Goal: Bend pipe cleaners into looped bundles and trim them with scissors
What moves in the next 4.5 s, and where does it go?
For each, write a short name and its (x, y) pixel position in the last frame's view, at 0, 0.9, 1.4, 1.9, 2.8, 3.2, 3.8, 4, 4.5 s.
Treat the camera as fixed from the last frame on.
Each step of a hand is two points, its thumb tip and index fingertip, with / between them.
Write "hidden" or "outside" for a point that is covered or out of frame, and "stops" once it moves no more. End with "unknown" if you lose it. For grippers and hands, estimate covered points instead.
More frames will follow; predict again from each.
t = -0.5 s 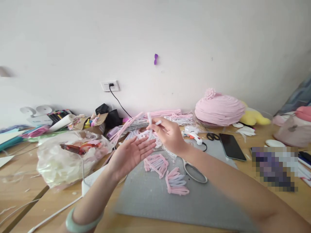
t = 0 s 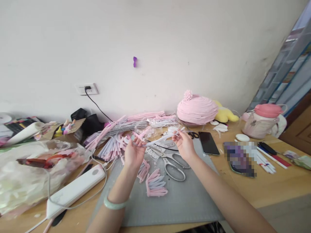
pale blue pipe cleaners: (158, 140) (156, 184) (156, 185) (155, 186) (160, 145) (168, 165) (169, 167) (169, 154) (176, 152)
left hand: (132, 139)/(134, 139) (151, 142)/(153, 146) (165, 151)/(170, 156) (165, 151)/(171, 158) (150, 149)/(145, 164) (137, 142)/(136, 142) (174, 155)/(183, 159) (170, 153)/(180, 159) (171, 158)/(174, 159)
right hand: (178, 129)/(179, 130) (175, 134)/(173, 137) (163, 146)/(161, 149) (163, 146)/(162, 148) (187, 131)/(188, 131) (187, 134)/(187, 133) (187, 131)/(187, 131) (191, 129)/(190, 129) (197, 127)/(198, 126)

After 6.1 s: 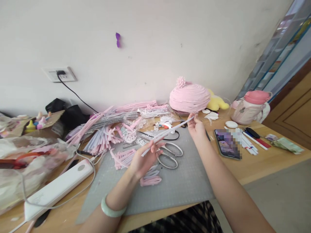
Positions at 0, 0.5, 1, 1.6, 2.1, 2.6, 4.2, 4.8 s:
pale blue pipe cleaners: (166, 133) (155, 137) (152, 142) (155, 156) (160, 163) (159, 162) (145, 135) (145, 143)
left hand: (154, 141)/(152, 154) (119, 133)/(127, 143) (132, 130)/(129, 132) (138, 131)/(135, 141) (152, 137)/(151, 147) (149, 135)/(147, 144) (139, 136)/(139, 131) (126, 134)/(123, 132)
right hand: (193, 115)/(196, 114) (178, 123)/(180, 122) (176, 123)/(177, 123) (163, 126)/(161, 128) (152, 139)/(154, 146) (151, 140)/(155, 149) unknown

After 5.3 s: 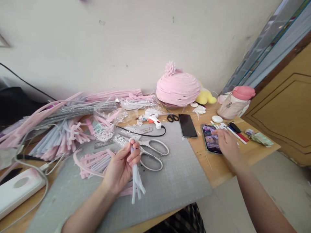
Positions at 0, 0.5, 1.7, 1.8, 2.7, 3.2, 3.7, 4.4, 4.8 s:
pale blue pipe cleaners: (136, 176) (136, 175) (135, 174) (134, 174) (106, 151) (76, 142) (76, 144) (96, 151) (99, 161)
large silver scissors: (148, 151) (148, 151) (148, 151) (148, 151) (143, 153) (124, 149) (122, 153) (119, 157) (130, 156)
left hand: (132, 146)/(132, 144) (132, 146)/(134, 144) (132, 145)/(134, 145) (132, 145)/(133, 146) (103, 129)/(104, 135) (61, 121)/(65, 123) (68, 123)/(76, 121) (103, 131)/(102, 135) (110, 131)/(109, 139)
right hand: (218, 131)/(212, 135) (230, 132)/(218, 136) (233, 131)/(219, 136) (233, 132)/(219, 136) (146, 153)/(150, 151) (142, 142)/(134, 158) unknown

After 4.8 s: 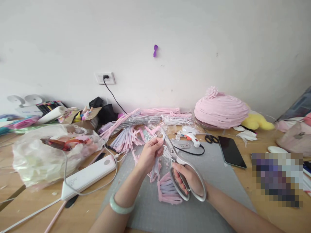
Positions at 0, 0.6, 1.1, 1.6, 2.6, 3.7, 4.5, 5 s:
pale blue pipe cleaners: (156, 162) (155, 156) (170, 175) (170, 178) (170, 179) (171, 178) (183, 172) (186, 166)
large silver scissors: (179, 165) (194, 169) (204, 179) stops
left hand: (165, 140)/(163, 146) (157, 138)/(156, 141) (173, 152)/(175, 152) (175, 154)/(176, 155) (175, 153)/(174, 159) (172, 154)/(179, 154) (181, 158)/(184, 154) (182, 158)/(183, 153)
right hand: (172, 162)/(177, 178) (191, 169)/(196, 170) (270, 160)/(260, 164) (307, 175)/(283, 175) (297, 174)/(278, 175) (299, 174)/(280, 176) (179, 161)/(182, 163) (181, 155)/(184, 159)

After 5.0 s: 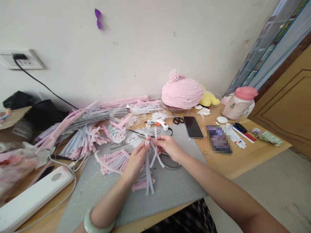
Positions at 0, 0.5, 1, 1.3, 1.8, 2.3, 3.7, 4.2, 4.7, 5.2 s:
pale blue pipe cleaners: (155, 150) (151, 148) (154, 147) (148, 142) (156, 147) (146, 132) (154, 141) (148, 142) (147, 144) (146, 146)
left hand: (150, 144)/(152, 139) (136, 136)/(134, 128) (130, 139)/(125, 142) (138, 140)/(135, 141) (152, 145)/(153, 145) (133, 139)/(130, 140) (150, 148)/(154, 139) (143, 138)/(145, 139) (146, 139)/(148, 141) (148, 141)/(147, 148)
right hand: (150, 141)/(154, 144) (154, 136)/(153, 142) (149, 144)/(147, 146) (157, 134)/(154, 135) (155, 139)/(155, 145) (157, 135)/(156, 133) (152, 140)/(152, 143) (146, 147)/(148, 148) (146, 148)/(148, 150) (149, 143)/(148, 145)

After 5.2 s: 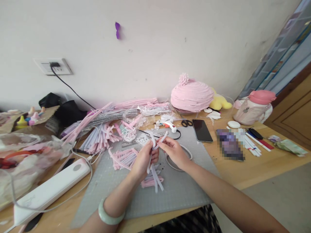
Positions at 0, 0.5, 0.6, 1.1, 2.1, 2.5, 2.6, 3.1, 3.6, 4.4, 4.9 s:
pale blue pipe cleaners: (155, 146) (156, 149) (157, 149) (159, 146) (164, 141) (163, 141) (162, 141) (163, 141) (165, 141) (164, 145) (163, 140)
left hand: (157, 141)/(156, 148) (162, 153)/(163, 155) (163, 155)/(165, 155) (160, 143)/(160, 155) (165, 147)/(167, 152) (161, 142)/(165, 149) (161, 141)/(162, 150) (162, 142)/(163, 153) (166, 145)/(166, 154) (167, 150)/(167, 151) (161, 142)/(163, 151)
right hand: (159, 143)/(157, 145) (159, 143)/(159, 148) (159, 142)/(159, 147) (158, 145)/(159, 150) (169, 132)/(167, 136) (166, 136)/(164, 136) (164, 137)/(163, 138) (163, 138)/(160, 139) (167, 134)/(166, 138) (166, 136)/(164, 136) (166, 136)/(165, 135)

